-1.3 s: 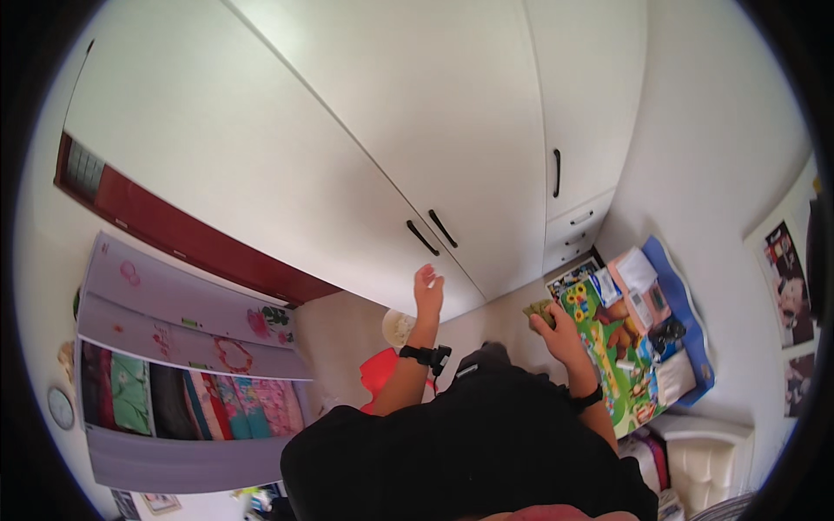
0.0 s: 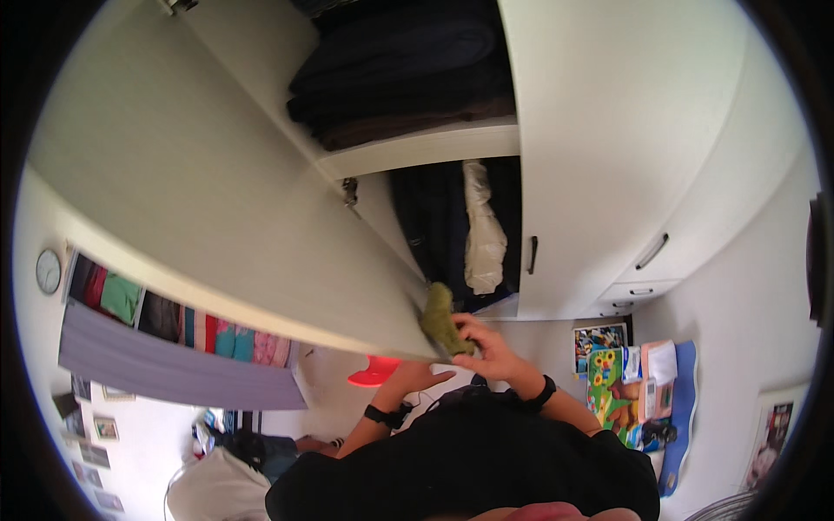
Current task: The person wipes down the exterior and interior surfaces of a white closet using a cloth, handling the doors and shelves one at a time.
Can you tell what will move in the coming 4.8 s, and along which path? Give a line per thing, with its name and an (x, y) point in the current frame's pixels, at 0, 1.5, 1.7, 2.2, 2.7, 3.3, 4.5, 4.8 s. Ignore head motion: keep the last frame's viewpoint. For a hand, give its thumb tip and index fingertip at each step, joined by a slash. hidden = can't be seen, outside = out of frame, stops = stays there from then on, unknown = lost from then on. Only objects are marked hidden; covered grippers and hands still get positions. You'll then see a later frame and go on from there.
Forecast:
green cleaning cloth: (442, 322) (373, 296) (364, 299) (372, 265) (331, 289) (352, 271) (284, 207) (229, 125)
white closet door: (228, 208) (239, 309) (230, 314) (223, 307) (218, 288) (225, 298) (229, 272) (233, 233)
left hand: (449, 373)/(448, 344) (325, 412)/(323, 374) (324, 414)/(319, 377) (326, 413)/(317, 378) (328, 397)/(316, 367) (346, 408)/(336, 379) (347, 389)/(337, 359) (359, 376)/(341, 352)
right hand: (453, 360)/(460, 344) (376, 331)/(367, 310) (377, 337)/(359, 329) (361, 272)/(372, 240) (335, 334)/(321, 290) (351, 291)/(354, 248) (283, 239)/(279, 170) (205, 137)/(227, 75)

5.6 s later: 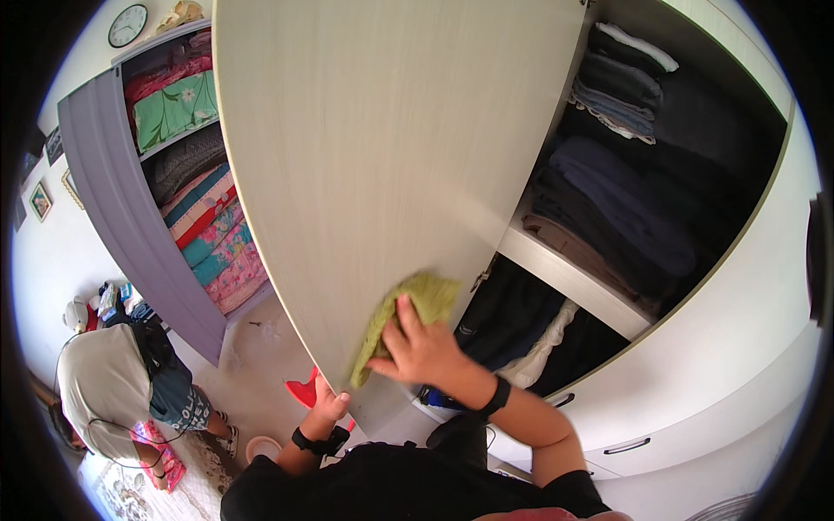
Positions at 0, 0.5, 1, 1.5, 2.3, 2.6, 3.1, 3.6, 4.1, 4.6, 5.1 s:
green cleaning cloth: (404, 310) (524, 149) (455, 331) (548, 282) (595, 317) (489, 378) (456, 425) (443, 421) (486, 433) (522, 487) (523, 468)
white closet door: (384, 182) (367, 196) (328, 203) (344, 198) (348, 205) stops
white closet door: (710, 339) (710, 339) (710, 339) (710, 339) (710, 339) (710, 339) (710, 339) (688, 360) (709, 417) (731, 476) (728, 482)
left hand: (346, 390)/(355, 367) (354, 399)/(359, 382) (342, 396)/(340, 377) (386, 426)/(387, 426) (384, 426)/(391, 428) (422, 425)/(429, 410) (453, 428)/(457, 421) (445, 422)/(446, 419) (485, 438)/(490, 430) (533, 474)/(532, 474) (526, 471)/(531, 463)
right hand: (368, 362)/(389, 305) (521, 134)/(562, 112) (421, 343)/(477, 317) (500, 289)/(536, 265) (588, 321)/(595, 303) (508, 379)/(508, 364) (470, 413)/(476, 405) (537, 406)/(546, 404) (525, 467)/(540, 458) (562, 518)/(568, 516) outside

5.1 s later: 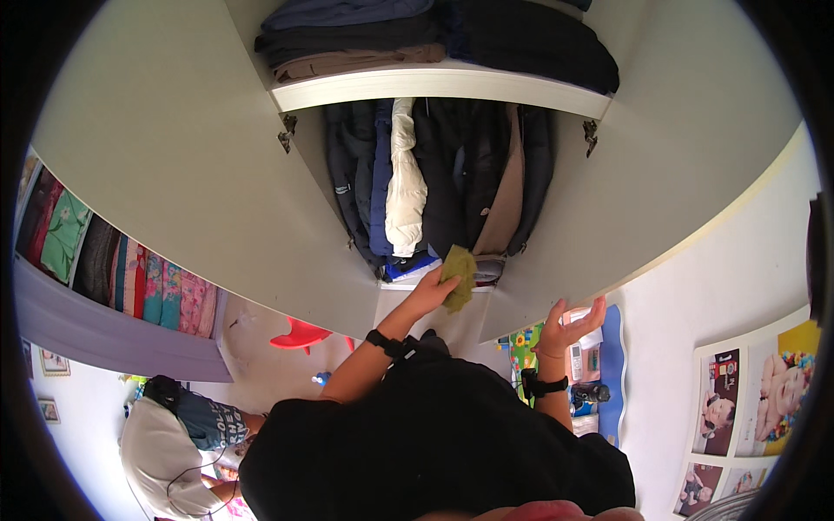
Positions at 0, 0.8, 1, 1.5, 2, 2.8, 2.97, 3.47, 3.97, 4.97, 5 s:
green cleaning cloth: (457, 276) (655, 177) (605, 177) (678, 211) (588, 211) (626, 127) (684, 162) (673, 58) (758, 190) (707, 18) (690, 3)
white closet door: (671, 169) (705, 176) (710, 182) (707, 170) (715, 179) (700, 174) (697, 178) (716, 180) (727, 167) stops
left hand: (460, 277)/(465, 268) (649, 227)/(661, 171) (605, 183)/(607, 164) (645, 268)/(682, 231) (591, 242)/(595, 213) (638, 161)/(630, 114) (658, 234)/(691, 191) (693, 104)/(681, 54) (733, 242)/(770, 179) (725, 58)/(717, 18) (711, 35)/(699, 1)
right hand: (564, 301)/(603, 300) (640, 317)/(626, 265) (631, 317)/(617, 281) (640, 327)/(650, 290) (630, 341)/(632, 294) (613, 316)/(619, 295) (616, 314)/(624, 299) (632, 315)/(621, 306) (635, 318)/(627, 306) stops

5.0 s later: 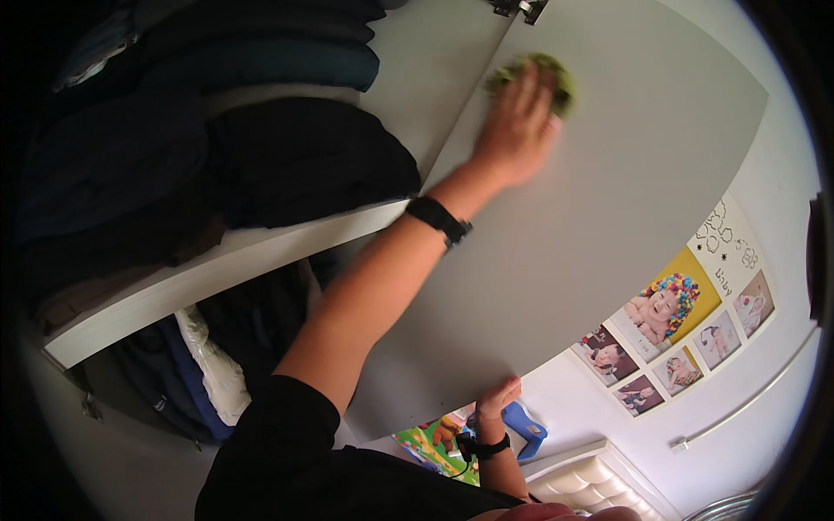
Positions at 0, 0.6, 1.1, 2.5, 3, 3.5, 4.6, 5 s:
green cleaning cloth: (534, 85) (693, 201) (599, 60) (616, 176) (708, 104) (415, 332) (363, 431) (354, 436)
white closet door: (560, 228) (565, 213) (560, 213) (556, 203) (532, 220) (527, 227) (507, 254) (507, 254)
left hand: (558, 121)/(545, 78) (675, 256)/(709, 213) (619, 111)/(606, 63) (616, 229)/(619, 158) (703, 131)/(723, 93) (433, 356)/(422, 330) (359, 430)/(359, 422) (346, 433)/(348, 433)
right hand: (516, 377)/(495, 369) (511, 378)/(494, 374) (507, 380)/(489, 370) (500, 374)/(480, 358) (485, 371)/(474, 358) (485, 378)/(472, 353) (440, 439)/(454, 432) (355, 442)/(342, 420)

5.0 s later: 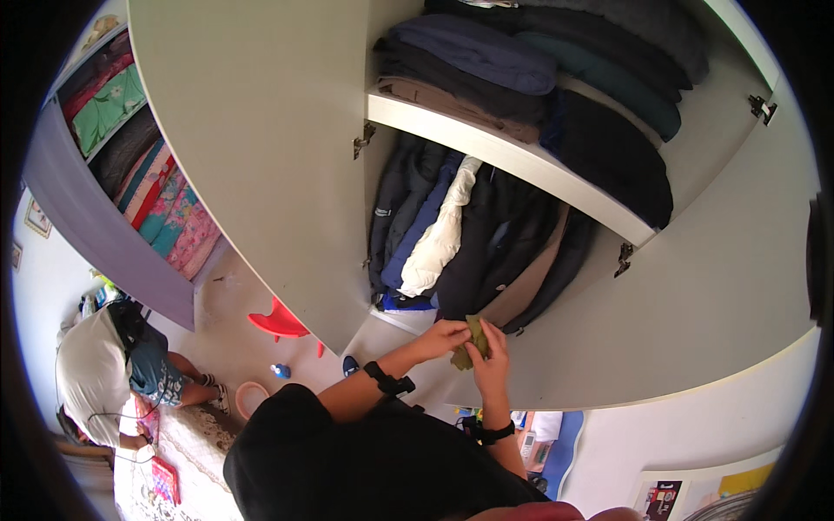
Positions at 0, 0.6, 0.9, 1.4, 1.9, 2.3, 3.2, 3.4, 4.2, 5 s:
green cleaning cloth: (472, 343) (567, 211) (524, 178) (629, 235) (564, 199) (570, 197) (523, 186) (586, 205) (521, 170) (395, 123)
left hand: (470, 336)/(470, 340) (468, 152)/(480, 139) (462, 140)/(475, 133) (461, 134)/(470, 125) (455, 133)/(463, 124) (461, 134)/(466, 124) (459, 138)/(466, 123) (457, 135)/(468, 122) (466, 140)/(468, 120) (466, 133)/(467, 118)
right hand: (468, 344)/(481, 321) (574, 217)/(583, 200) (485, 176)/(519, 160) (609, 218)/(641, 228) (528, 196)/(567, 189) (537, 189)/(576, 182) (490, 201)/(510, 173) (562, 209)/(592, 195) (495, 184)/(501, 158) (406, 146)/(404, 123)

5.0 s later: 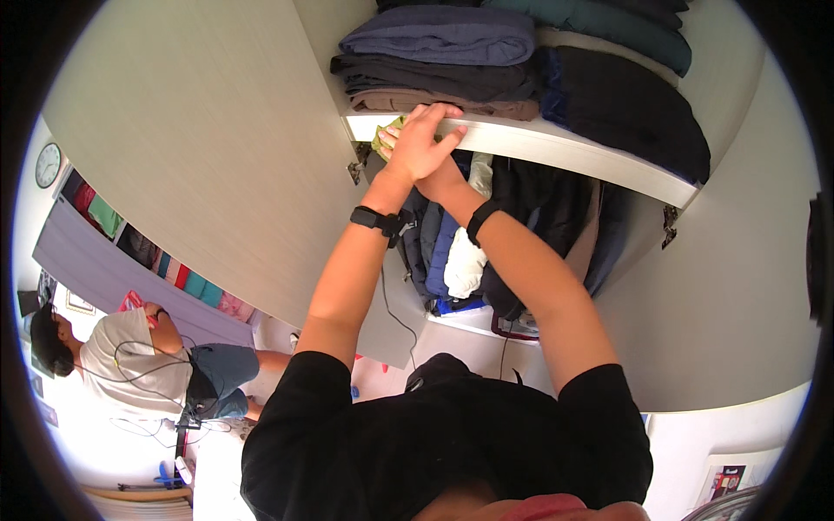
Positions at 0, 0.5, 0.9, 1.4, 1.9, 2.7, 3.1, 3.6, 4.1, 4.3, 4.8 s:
green cleaning cloth: (388, 137) (568, 153) (539, 140) (423, 114) (402, 111) (555, 138) (546, 135) (634, 168) (550, 137) (636, 165) (538, 296)
stack of folded navy, black and brown clothes: (437, 63) (437, 63) (430, 55) (435, 38) (435, 36) (431, 53) (427, 60) (427, 67) (430, 64) (430, 60) (429, 68)
left hand: (460, 129)/(457, 112) (459, 120)/(456, 108) (431, 95)/(439, 81) (437, 65)/(438, 60) (434, 67)/(433, 63) (440, 94)/(431, 78) (431, 96)/(424, 94) (433, 99)/(423, 111) (423, 103)/(418, 115) (423, 99)/(418, 111) (417, 90)/(413, 106)
right hand: (407, 157)/(398, 134) (545, 166)/(557, 134) (513, 145)/(520, 119) (382, 136)/(396, 99) (364, 139)/(369, 110) (535, 144)/(551, 123) (523, 133)/(534, 120) (614, 148)/(625, 150) (532, 138)/(543, 123) (629, 154)/(635, 155) (547, 291)/(544, 292)

